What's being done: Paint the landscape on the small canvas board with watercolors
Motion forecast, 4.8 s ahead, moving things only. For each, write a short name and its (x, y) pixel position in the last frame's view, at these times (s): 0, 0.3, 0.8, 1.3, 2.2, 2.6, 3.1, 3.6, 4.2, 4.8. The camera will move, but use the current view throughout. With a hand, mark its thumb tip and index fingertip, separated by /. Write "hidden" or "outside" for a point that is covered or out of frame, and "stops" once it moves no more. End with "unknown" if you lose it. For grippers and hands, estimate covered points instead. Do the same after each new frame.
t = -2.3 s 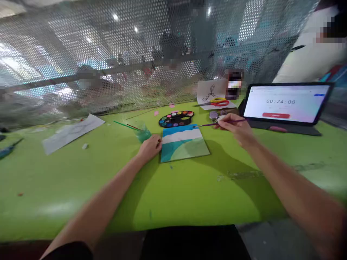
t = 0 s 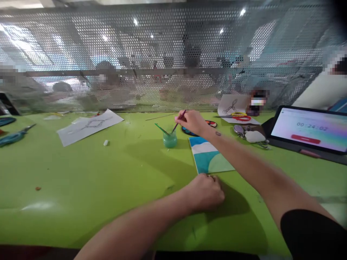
purple-handled paintbrush: (178, 123) (176, 121) (174, 123) (175, 122) (174, 124) (175, 121) (174, 124) (188, 123) (192, 124) (196, 127)
right hand: (176, 121)/(178, 122) (172, 118)/(177, 119) (171, 121)/(175, 122) (171, 119)/(176, 120) (172, 122)/(174, 123) (171, 121)/(176, 122) (172, 121)/(176, 122) (188, 122)/(186, 125) (193, 124)/(190, 127) (196, 128)/(191, 131)

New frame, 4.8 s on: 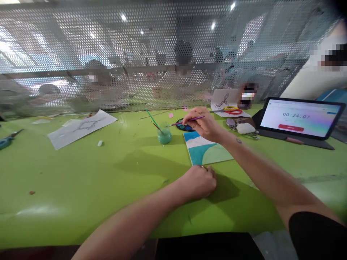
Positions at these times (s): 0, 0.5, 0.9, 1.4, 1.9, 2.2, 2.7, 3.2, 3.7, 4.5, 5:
purple-handled paintbrush: (187, 121) (184, 118) (187, 118) (236, 123) (239, 134) (232, 150) (217, 151) (207, 163) (205, 141) (208, 109) (199, 114)
small painted canvas board: (206, 147) (206, 147) (206, 147) (206, 147) (208, 150) (207, 168) (200, 171) stops
left hand: (214, 183)/(211, 176) (214, 182)/(210, 176) (216, 184)/(210, 177) (200, 156)/(197, 154) (194, 162)/(183, 145) (186, 186)/(179, 166) (189, 230)/(189, 212) (188, 229)/(188, 210) (189, 229)/(188, 211) (188, 230)/(187, 212) (187, 231)/(184, 209)
right hand: (186, 122)/(182, 125) (185, 117)/(184, 119) (189, 117)/(190, 118) (242, 119)/(241, 122) (233, 131)/(233, 133) (236, 146)/(232, 148) (218, 150)/(218, 150) (213, 161)/(211, 159) (209, 134)/(208, 137) (208, 105)/(206, 107) (198, 113)/(199, 111)

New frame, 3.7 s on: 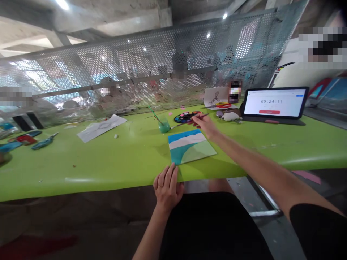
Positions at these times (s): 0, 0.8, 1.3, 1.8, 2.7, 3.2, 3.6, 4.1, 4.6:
purple-handled paintbrush: (190, 121) (196, 102) (192, 108) (191, 108) (193, 109) (202, 108) (186, 128) (192, 132) (190, 133)
right hand: (191, 115)/(192, 119) (196, 99)/(195, 101) (191, 108)/(192, 106) (191, 107)/(191, 109) (193, 108)/(193, 109) (200, 106)/(200, 109) (187, 124)/(191, 127) (190, 128)/(194, 130) (190, 129)/(193, 130)

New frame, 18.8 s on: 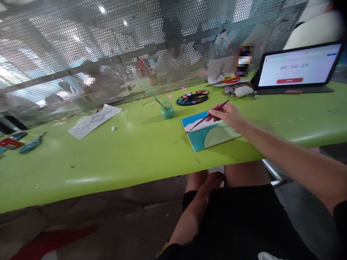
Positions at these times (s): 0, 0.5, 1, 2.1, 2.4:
purple-handled paintbrush: (208, 116) (220, 109) (208, 113) (200, 117) (211, 113)
right hand: (207, 111)/(210, 114) (222, 105)/(222, 107) (211, 108)/(212, 112) (200, 111)/(202, 115) (212, 109)/(214, 111)

